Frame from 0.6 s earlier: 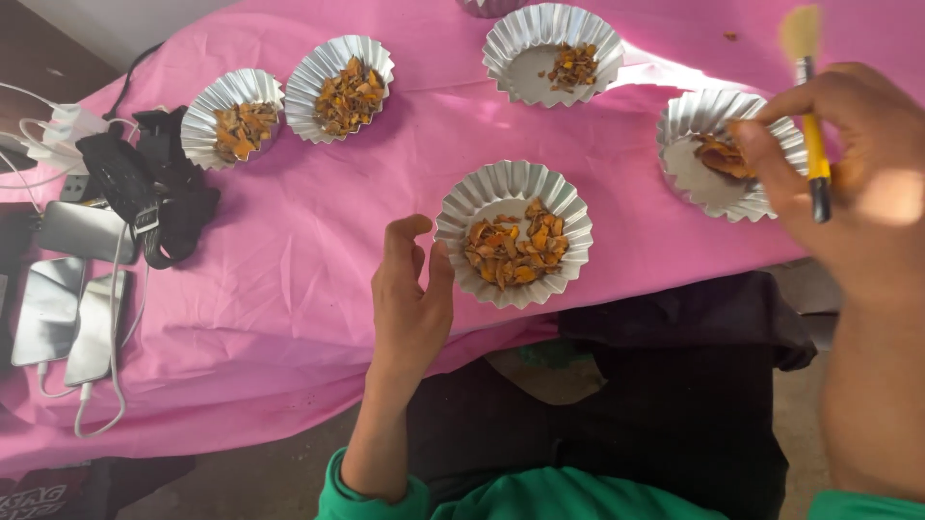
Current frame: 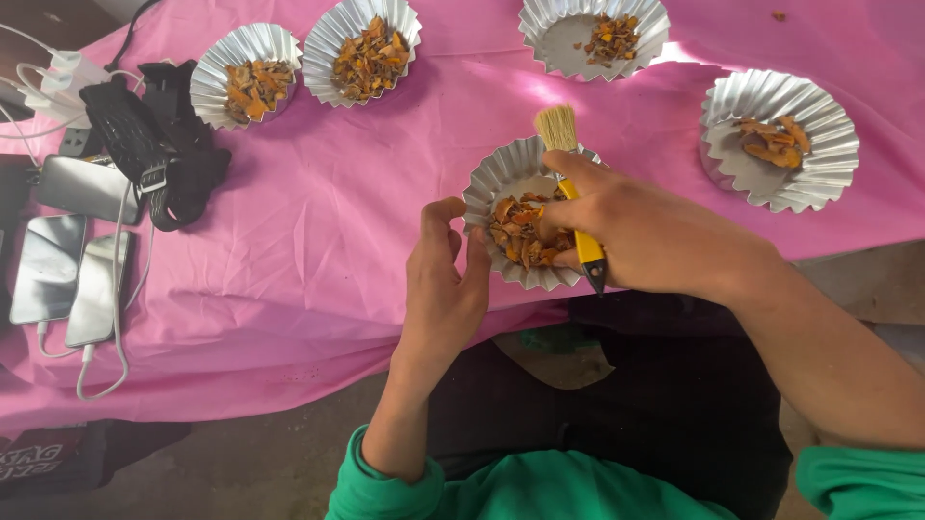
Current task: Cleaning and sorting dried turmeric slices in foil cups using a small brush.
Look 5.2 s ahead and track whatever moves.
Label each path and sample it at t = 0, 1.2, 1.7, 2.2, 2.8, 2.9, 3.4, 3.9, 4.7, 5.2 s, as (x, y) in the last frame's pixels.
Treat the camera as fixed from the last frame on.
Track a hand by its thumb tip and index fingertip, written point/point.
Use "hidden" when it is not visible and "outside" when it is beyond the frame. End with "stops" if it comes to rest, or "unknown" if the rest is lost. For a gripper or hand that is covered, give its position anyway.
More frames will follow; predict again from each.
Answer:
yellow-handled brush: (574, 198) (535, 172) (593, 169) (618, 185) (712, 235) (714, 202) (613, 190) (853, 97) (556, 210) (597, 196)
small dried turmeric slice: hidden hidden (527, 203) (545, 204) (542, 196) (545, 192) (551, 196) (779, 117) hidden hidden
left hand: (474, 233)/(470, 222) (485, 215)/(491, 205) (514, 205)/(527, 213) (544, 215)/(546, 237) (530, 209)/(534, 223) (530, 212)/(536, 225) (543, 221)/(560, 214) (470, 220)/(467, 211) (477, 224)/(474, 205) (537, 225)/(545, 218)
right hand: (618, 251)/(562, 246) (554, 220)/(513, 208) (556, 214)/(544, 201) (571, 220)/(559, 202) (702, 192)/(644, 204) (716, 180)/(659, 182) (568, 203)/(558, 183) (796, 98)/(797, 106) (561, 239)/(535, 251) (548, 209)/(547, 206)

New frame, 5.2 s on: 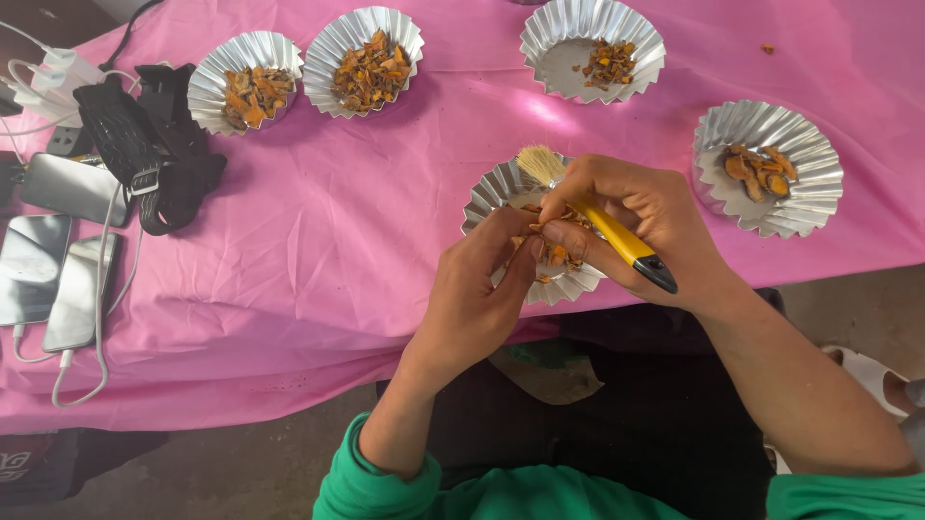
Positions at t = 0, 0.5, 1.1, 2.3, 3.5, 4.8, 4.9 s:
yellow-handled brush: (596, 217) (712, 267) (704, 289) (624, 269) (646, 268) (605, 195) (607, 197)
long dried turmeric slice: (536, 225) (545, 219) (543, 219) (559, 234) (570, 270) hidden hidden
left hand: (535, 241)/(543, 235) (540, 232)/(537, 252) (537, 221)/(545, 243) (558, 248)/(553, 269) (571, 279)/(571, 284) (520, 245)/(526, 234) (530, 242)/(536, 234)
right hand: (547, 227)/(546, 224) (696, 241)/(652, 219) (676, 261)/(637, 255) (586, 254)/(583, 247) (599, 263)/(603, 258) (537, 216)/(533, 209) (542, 215)/(540, 213)

